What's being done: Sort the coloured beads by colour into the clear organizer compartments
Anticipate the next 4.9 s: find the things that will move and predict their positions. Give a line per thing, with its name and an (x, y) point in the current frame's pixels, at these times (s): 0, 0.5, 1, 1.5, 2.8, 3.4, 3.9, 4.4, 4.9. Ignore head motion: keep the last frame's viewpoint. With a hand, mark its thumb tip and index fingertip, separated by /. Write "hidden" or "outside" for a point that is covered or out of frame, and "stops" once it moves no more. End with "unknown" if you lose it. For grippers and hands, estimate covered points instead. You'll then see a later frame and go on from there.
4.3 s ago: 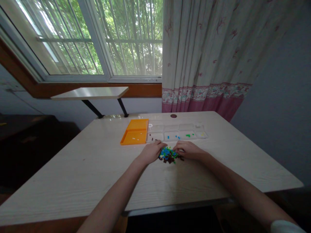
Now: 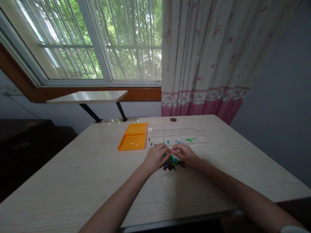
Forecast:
tiny green bead: (172, 151) (171, 151) (171, 151) (172, 152) (185, 139) (187, 136) hidden hidden hidden
left hand: (170, 154)/(170, 154) (169, 153)/(170, 152) (169, 152)/(171, 152) (170, 154)/(170, 154) (160, 153)/(164, 154) (159, 153)/(161, 154) (159, 153)/(161, 154) (162, 154)/(167, 153) (163, 156)/(169, 154)
right hand: (172, 151)/(172, 152) (172, 152)/(171, 152) (172, 152)/(172, 152) (172, 153)/(172, 153) (188, 140)/(185, 140) (190, 138)/(187, 137) (184, 143)/(181, 143) (175, 155)/(169, 154) (175, 155)/(172, 155)

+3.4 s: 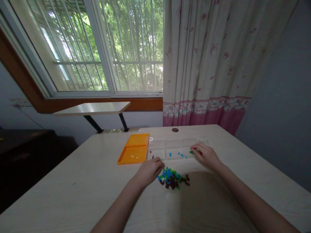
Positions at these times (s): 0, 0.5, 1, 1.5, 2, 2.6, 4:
left hand: (162, 167)/(164, 169) (162, 168)/(164, 169) (165, 169)/(170, 168) (166, 171)/(172, 169) (165, 172)/(173, 169) (167, 169)/(173, 167) (172, 166)/(174, 166)
right hand: (194, 150)/(191, 150) (188, 157)/(184, 157) (178, 170)/(172, 169) (178, 170)/(175, 170) (178, 171)/(175, 170) (177, 169)/(177, 169) (176, 167)/(175, 166)

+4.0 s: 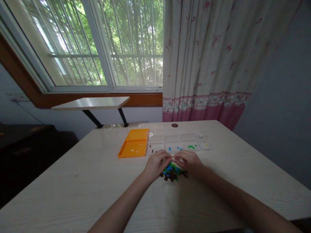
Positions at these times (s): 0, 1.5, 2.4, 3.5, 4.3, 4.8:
white bead: (173, 157) (158, 147) (140, 150) stops
yellow bead: hidden hidden (174, 161) (174, 162) (187, 148) (187, 147)
left hand: (171, 159)/(172, 159) (156, 149)/(157, 148) (171, 163)/(172, 161) (172, 163)/(173, 164) (160, 163)/(160, 164) (163, 166)/(163, 167)
right hand: (175, 160)/(174, 159) (177, 165)/(175, 165) (176, 160)/(175, 161) (176, 164)/(174, 162) (189, 149)/(187, 148) (189, 149)/(187, 148)

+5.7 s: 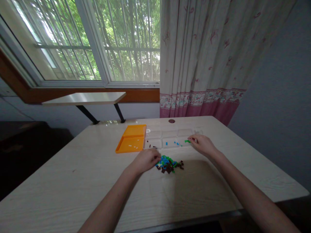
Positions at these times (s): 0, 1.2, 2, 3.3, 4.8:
yellow bead: (189, 138) (201, 139) stops
blue bead: hidden (171, 154) (179, 145) (172, 145) (172, 145)
left hand: (160, 159)/(160, 161) (164, 155)/(165, 155) (152, 165)/(155, 164) (156, 162)/(158, 162) (169, 159)/(166, 158)
right hand: (191, 140)/(188, 140) (173, 155)/(171, 155) (182, 147)/(179, 144) (179, 143)/(177, 139) (171, 160)/(169, 157)

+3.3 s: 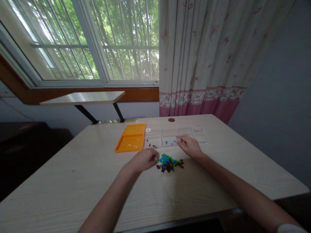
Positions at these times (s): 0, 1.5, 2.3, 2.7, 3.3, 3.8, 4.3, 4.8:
green bead: hidden (168, 157) (185, 137) (184, 137) (182, 139) stops
small brown bead: hidden hidden hidden hidden (163, 154) (169, 155) stops
left hand: (156, 161)/(158, 161) (168, 158)/(166, 157) (156, 169)/(158, 167) (156, 168)/(158, 168) (163, 155)/(163, 157) (168, 156)/(168, 157) stops
right hand: (179, 141)/(176, 138) (170, 159)/(169, 156) (187, 139)/(185, 137) (187, 139)/(185, 137) (186, 140)/(182, 138) (172, 157)/(169, 155) stops

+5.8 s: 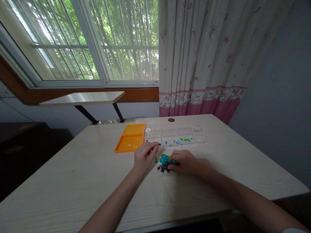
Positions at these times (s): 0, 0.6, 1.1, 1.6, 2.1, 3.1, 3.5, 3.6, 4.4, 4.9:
small brown bead: (160, 144) (147, 139) (148, 143) stops
long brown bead: hidden hidden (170, 162) (169, 157) (166, 152) (158, 142) (158, 142) (157, 141) (149, 145) (149, 145)
long green bead: hidden hidden hidden hidden hidden hidden hidden (175, 159) (169, 156) (169, 155)
left hand: (157, 147)/(159, 145) (147, 140)/(147, 140) (158, 149)/(159, 150) (166, 160)/(168, 158) (163, 154)/(166, 153) (156, 145)/(156, 142) (156, 145)/(156, 142) (155, 144)/(155, 141) (165, 157)/(167, 154) (167, 158)/(168, 157)
right hand: (169, 168)/(171, 164) (171, 166)/(168, 163) (173, 164)/(170, 164) (172, 158)/(171, 156) (174, 155)/(173, 154) (180, 165)/(176, 165) (179, 162)/(175, 161) (179, 160)/(175, 160) (175, 158)/(172, 156) (173, 158)/(171, 154)

